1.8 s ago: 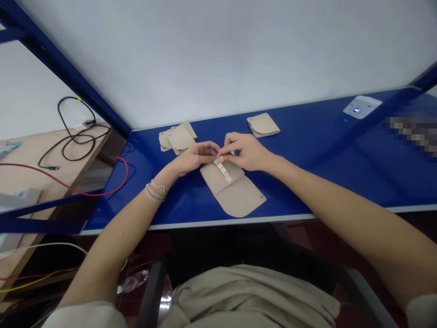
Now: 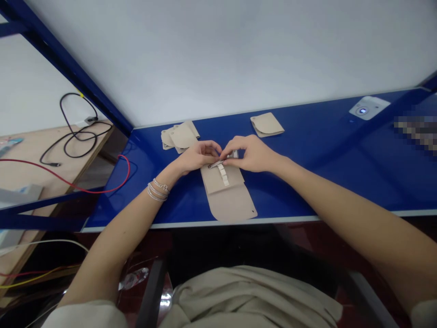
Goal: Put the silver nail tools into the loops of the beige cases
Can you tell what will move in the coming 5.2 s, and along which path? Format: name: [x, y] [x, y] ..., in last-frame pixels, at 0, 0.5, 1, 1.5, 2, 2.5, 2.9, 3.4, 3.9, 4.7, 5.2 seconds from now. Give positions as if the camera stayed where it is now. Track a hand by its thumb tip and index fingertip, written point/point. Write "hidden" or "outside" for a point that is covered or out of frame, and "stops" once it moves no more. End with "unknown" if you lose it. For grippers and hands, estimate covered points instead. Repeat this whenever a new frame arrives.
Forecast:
open beige manicure case: [228, 190] [228, 193] [228, 194] [230, 194] [230, 194] [231, 193] [231, 179] stops
silver nail clipper: hidden [229, 151] [229, 152] [229, 153] [228, 152] [226, 146] [228, 147] [226, 153] [223, 153] [222, 154] [221, 158]
left hand: [221, 162]/[223, 155] [222, 165]/[225, 159] [223, 165]/[226, 161] [224, 167]/[226, 163] [224, 167]/[226, 164] [223, 167]/[226, 163] [216, 157]/[219, 153] [215, 155]/[218, 151] [222, 160]/[219, 149] stops
right hand: [225, 163]/[220, 160] [231, 149]/[226, 146] [229, 150]/[223, 146] [232, 152]/[225, 151] [231, 153]/[223, 150] [228, 145]/[227, 145] [231, 145]/[230, 147] [232, 152]/[229, 153] [228, 154]/[226, 154] [224, 156]/[223, 156] [222, 158]/[219, 160]

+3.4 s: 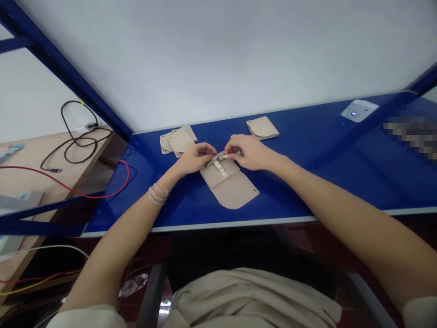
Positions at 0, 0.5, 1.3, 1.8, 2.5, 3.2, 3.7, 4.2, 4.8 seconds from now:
silver nail clipper: [223, 156] [220, 157] [220, 158] [218, 161] [220, 161] [218, 160] [217, 163] stops
silver nail clipper: hidden hidden hidden hidden [235, 154] [235, 154] [234, 153] [231, 144] [225, 152]
left hand: [213, 158]/[216, 155] [219, 163]/[217, 152] [218, 162]/[216, 153] [217, 162]/[217, 153] [217, 164]/[218, 154] [218, 163]/[218, 155] [219, 164]/[219, 157] [219, 164]/[219, 157] [223, 156]/[220, 157]
right hand: [229, 155]/[227, 156] [225, 157]/[223, 157] [221, 159]/[220, 159] [219, 162]/[217, 163] [224, 163]/[221, 158] [225, 158]/[220, 157] [234, 158]/[227, 157] [238, 144]/[234, 142] [229, 153]/[226, 152]

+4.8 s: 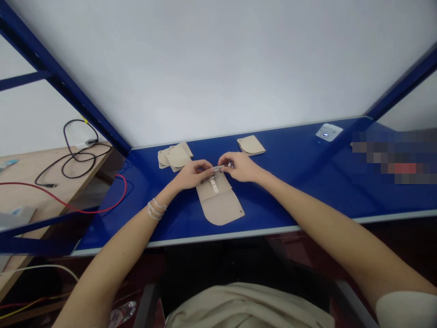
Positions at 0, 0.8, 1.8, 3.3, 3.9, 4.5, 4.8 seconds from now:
left hand: [216, 171]/[214, 172] [210, 158]/[211, 167] [209, 157]/[212, 168] [214, 181]/[213, 165] stops
right hand: [223, 168]/[219, 167] [219, 165]/[219, 165] [220, 169]/[219, 169] [220, 177]/[220, 174] [220, 179]/[218, 177] stops

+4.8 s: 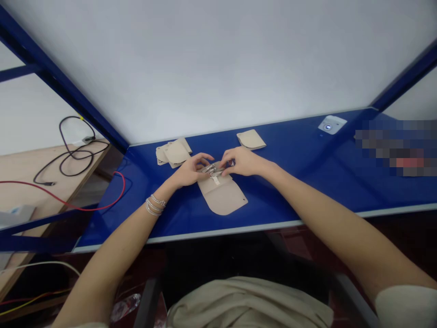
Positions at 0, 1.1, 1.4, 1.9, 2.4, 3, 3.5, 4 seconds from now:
open beige manicure case: [221, 190] [222, 189] [222, 189] [222, 189] [222, 189] [222, 190] [222, 189] [224, 179]
silver nail clipper: [212, 173] [212, 172] [212, 172] [213, 173] [213, 172] [213, 172] [212, 172] [207, 166]
flat silver nail file: hidden [233, 166] [232, 162] [228, 163] [227, 164] [226, 164] [226, 164] [223, 155]
right hand: [223, 175]/[219, 170] [226, 158]/[224, 156] [228, 160]/[229, 156] [233, 165]/[226, 159] [232, 165]/[228, 165] [226, 165]/[224, 165] [228, 165]/[224, 161] [223, 149]/[225, 149]

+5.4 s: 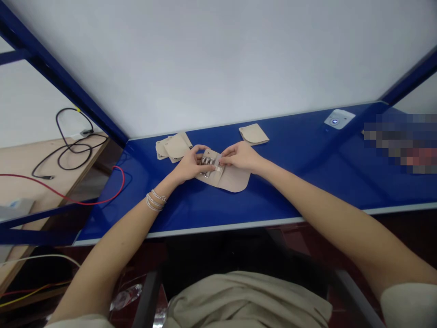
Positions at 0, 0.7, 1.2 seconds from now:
right hand: [218, 163]/[219, 162] [216, 158]/[224, 151] [217, 163]/[219, 161]

